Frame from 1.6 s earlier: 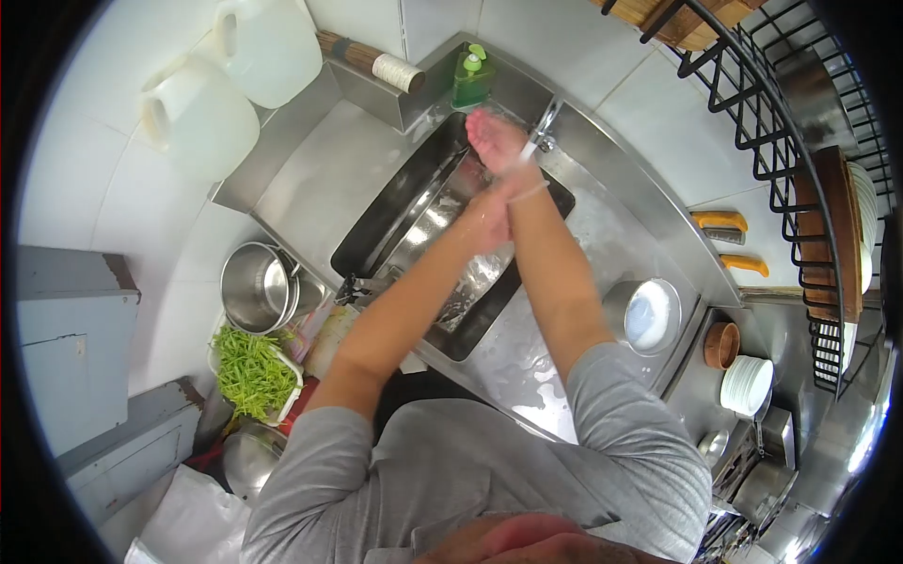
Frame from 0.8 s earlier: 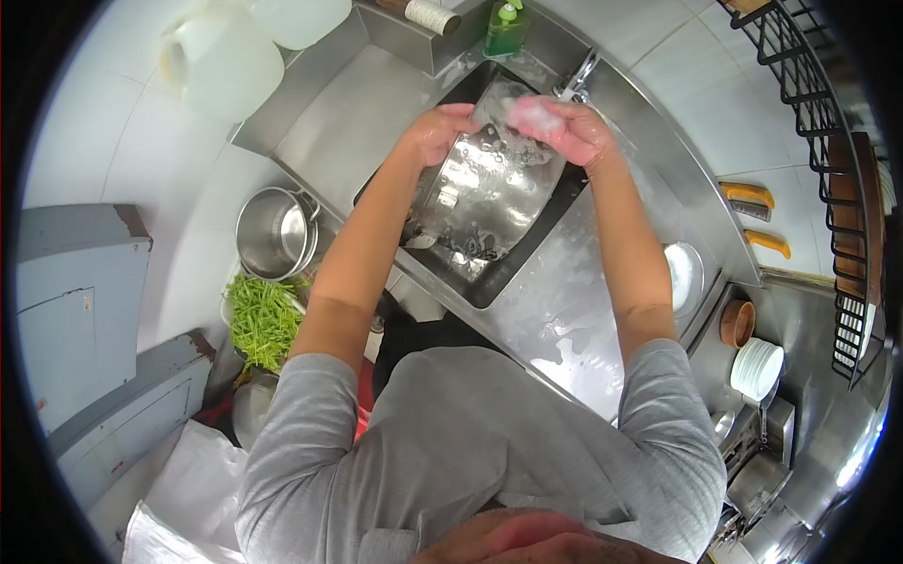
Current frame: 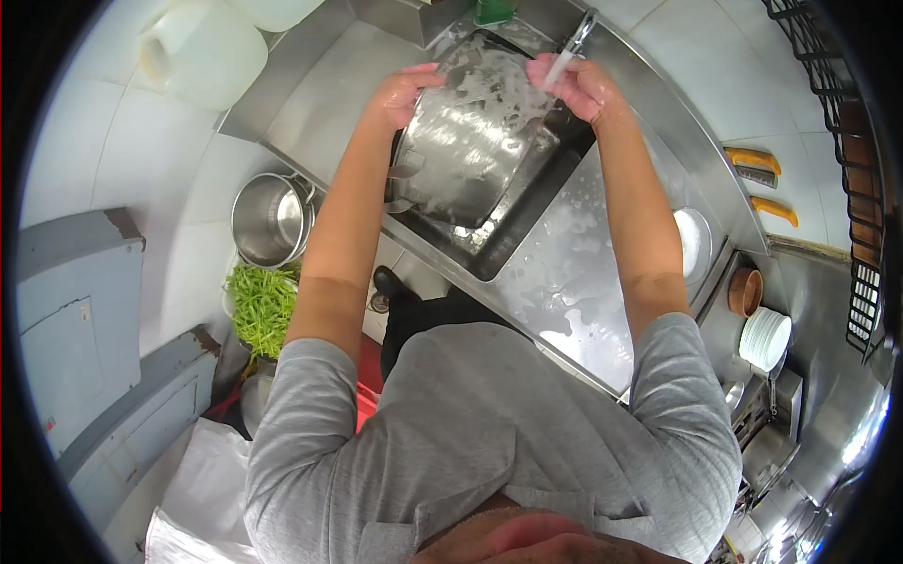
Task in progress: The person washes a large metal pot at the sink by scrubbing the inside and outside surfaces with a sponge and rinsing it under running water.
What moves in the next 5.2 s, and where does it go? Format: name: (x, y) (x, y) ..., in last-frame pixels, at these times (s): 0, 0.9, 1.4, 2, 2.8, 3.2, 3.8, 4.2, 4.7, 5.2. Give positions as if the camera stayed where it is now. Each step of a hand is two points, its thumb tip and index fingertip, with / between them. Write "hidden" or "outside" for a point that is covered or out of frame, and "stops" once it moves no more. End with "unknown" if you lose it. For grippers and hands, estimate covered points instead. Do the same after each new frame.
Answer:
large steel pot with two handles: (466, 141) (439, 122) (457, 124) (502, 155) (480, 168) (487, 164) (487, 158) (468, 142) (504, 166) (532, 170)
left hand: (442, 78)/(439, 67) (394, 60)/(394, 56) (432, 71)/(430, 64) (524, 35)/(527, 41) (516, 42)/(556, 60) (525, 42)/(556, 55) (506, 87)/(513, 80) (473, 64)/(468, 56) (535, 92)/(534, 85) (567, 92)/(558, 83)
right hand: (550, 61)/(532, 63) (550, 52)/(538, 53) (544, 36)/(540, 50) (559, 68)/(540, 57) (577, 69)/(565, 52) (585, 48)/(565, 33) (543, 72)/(527, 75) (541, 61)/(522, 63) (558, 59)/(541, 58) (636, 233)/(639, 235)

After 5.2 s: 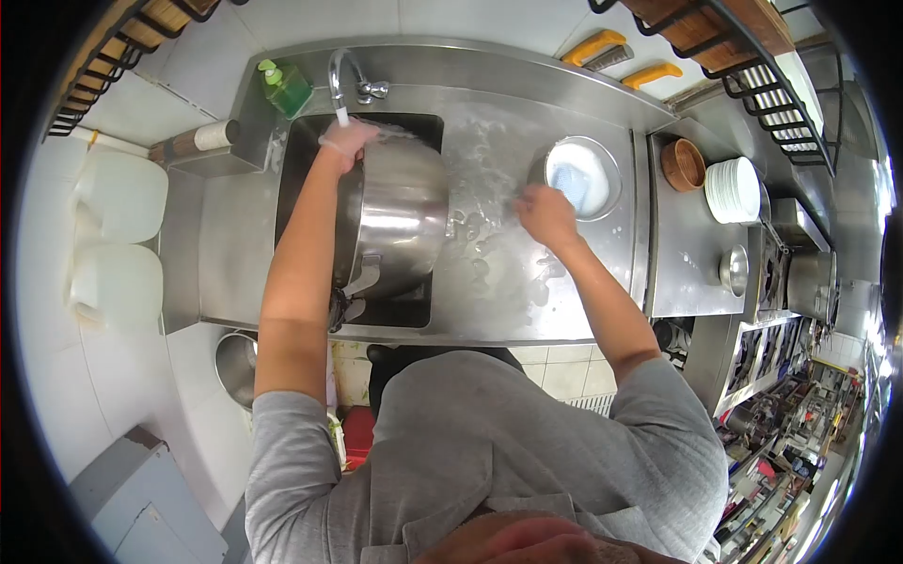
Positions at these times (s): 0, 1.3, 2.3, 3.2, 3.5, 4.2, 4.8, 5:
large steel pot with two handles: (395, 214) (314, 250) (344, 242) (258, 260) (252, 271) (258, 252) (272, 224) (309, 230)
left hand: (380, 128)/(370, 126) (308, 153)/(319, 162) (301, 181)/(301, 181) (119, 199)/(141, 161) (177, 201)/(206, 152) (236, 150)/(252, 134) (123, 181)/(147, 142) (176, 175)/(195, 147)
right hand: (518, 202)/(525, 201) (313, 239)/(316, 252) (471, 217)/(454, 230) (405, 219)/(401, 242) (364, 241)/(364, 266) (363, 237)/(359, 255) (425, 239)/(443, 231) (457, 242)/(477, 234)

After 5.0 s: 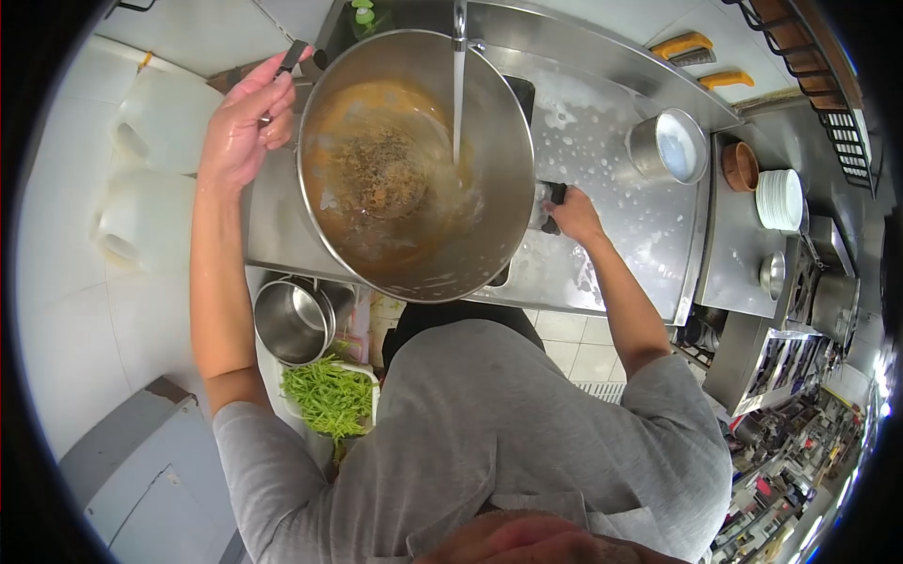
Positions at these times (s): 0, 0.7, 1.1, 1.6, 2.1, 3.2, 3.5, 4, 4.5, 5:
blue sponge: (673, 152) (673, 152) (673, 152) (673, 152) (673, 152) (676, 142) (597, 129) (439, 269) (471, 102) (501, 163)
chrome tap handle: (477, 45) hidden hidden hidden (496, 49) hidden hidden hidden (472, 25) hidden
left hand: (284, 75)/(307, 53) (282, 115)/(297, 103) (272, 115)/(270, 97) (463, 90)/(469, 101) (393, 94)/(381, 80) (313, 183)/(303, 170) (312, 182)/(297, 168) (308, 181)/(297, 168) (313, 187)/(309, 180) (318, 176)/(314, 173)
right hand: (546, 204)/(562, 200) (483, 110)/(505, 109) (492, 114)/(514, 117) (667, 151)/(675, 138) (491, 52)/(490, 39) (668, 141)/(669, 132) (604, 135)/(584, 110) (458, 271)/(439, 266) (489, 113)/(472, 108) (509, 163)/(495, 153)

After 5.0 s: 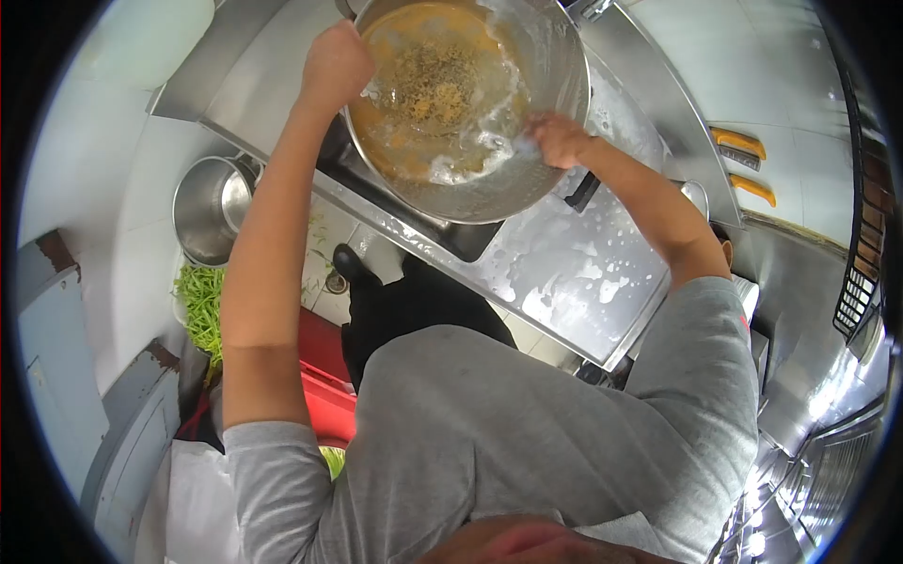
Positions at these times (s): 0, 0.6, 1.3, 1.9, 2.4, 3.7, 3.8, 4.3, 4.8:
large steel pot with two handles: (466, 96) (473, 90) (473, 73) (478, 71) (477, 69) (479, 80) (480, 78) (485, 77) (478, 80)
blue sponge: (529, 142) (524, 170) (476, 71) outside (530, 96) (590, 100) (603, 75) (706, 213) (691, 215)
left hand: (354, 45)/(349, 40) (360, 36)/(357, 31) (380, 8)/(366, 25) (373, 7)/(373, 26) (377, 8)/(373, 28) (380, 13)/(372, 23) (381, 18)/(373, 22) (378, 25)/(374, 22) (369, 48)/(370, 33)
right hand: (539, 146)/(527, 130) (540, 171)/(520, 162) (384, 2)/(374, 9) outside (537, 109)/(530, 107) (583, 122)/(585, 106) (607, 85)/(609, 75) (697, 213)/(702, 212) (586, 35)/(578, 41)

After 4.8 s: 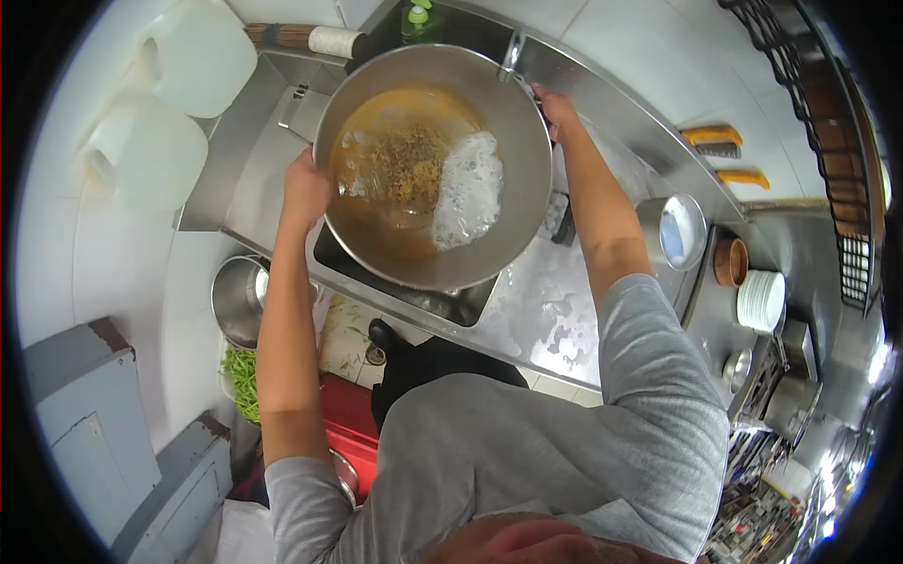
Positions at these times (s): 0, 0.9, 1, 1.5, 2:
chrome tap handle: (535, 93) (514, 81) stops
left hand: (330, 167)/(330, 150) (439, 125)/(454, 144) (454, 109)/(474, 128) (502, 139)/(536, 159) (294, 116)/(300, 122)
right hand: (530, 84)/(526, 92) (482, 114)/(477, 125) (469, 106)/(464, 117) (420, 96)/(417, 112) (469, 285)/(471, 259)

